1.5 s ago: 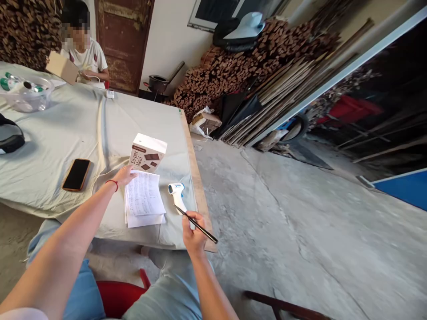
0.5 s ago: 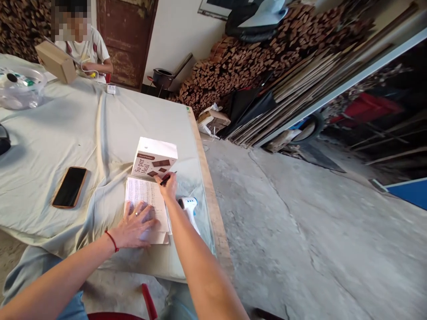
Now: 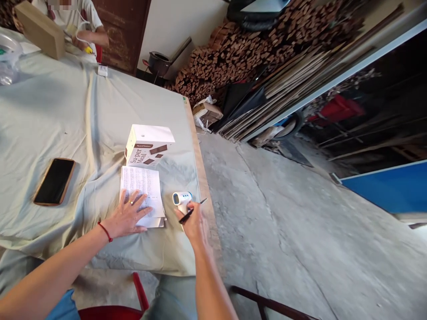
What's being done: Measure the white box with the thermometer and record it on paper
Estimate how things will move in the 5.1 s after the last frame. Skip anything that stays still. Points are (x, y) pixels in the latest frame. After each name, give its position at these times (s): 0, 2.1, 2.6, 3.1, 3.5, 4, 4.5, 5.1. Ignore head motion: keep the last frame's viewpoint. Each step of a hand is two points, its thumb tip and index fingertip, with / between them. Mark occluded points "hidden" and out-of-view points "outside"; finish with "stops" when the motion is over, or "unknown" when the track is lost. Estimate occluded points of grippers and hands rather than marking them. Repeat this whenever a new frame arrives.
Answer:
white Super Meal box: (148, 147) (140, 138) (133, 127) (147, 143) (149, 144) (153, 146) stops
white and blue infrared thermometer: (182, 203) (182, 203) (182, 203) (182, 203) (165, 181) (166, 177) (161, 177) (161, 177)
black pen: (192, 212) (176, 184) (184, 186) (177, 185) (175, 182) stops
left hand: (143, 230)/(150, 210) (135, 151)/(124, 144) (125, 145)/(123, 139) (137, 154)/(134, 145) (138, 153)/(135, 146) (142, 156)/(137, 146) stops
right hand: (176, 205)/(187, 206) (162, 186)/(169, 187) (177, 184)/(178, 184) (182, 189)/(174, 181) (164, 190)/(170, 178) (169, 182)/(159, 190) (161, 180)/(154, 184) (161, 180)/(154, 186)

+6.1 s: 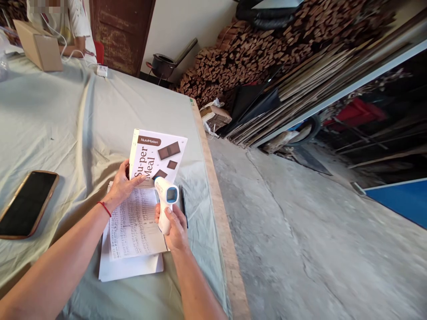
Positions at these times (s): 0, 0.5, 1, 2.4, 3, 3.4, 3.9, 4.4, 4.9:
white Super Meal box: (157, 158) (137, 143) (145, 148) (150, 148) stops
black pen: (183, 204) (183, 204) (183, 204) (186, 234) (184, 229) stops
left hand: (147, 175)/(136, 161) (133, 164)/(122, 152) (130, 166)/(124, 151) (150, 210)/(149, 199) (150, 210)/(150, 195) (150, 206)/(150, 193) stops
right hand: (166, 207)/(159, 211) (166, 206)/(173, 195) (164, 206)/(167, 198) (161, 222)/(162, 219) (157, 221)/(158, 225) stops

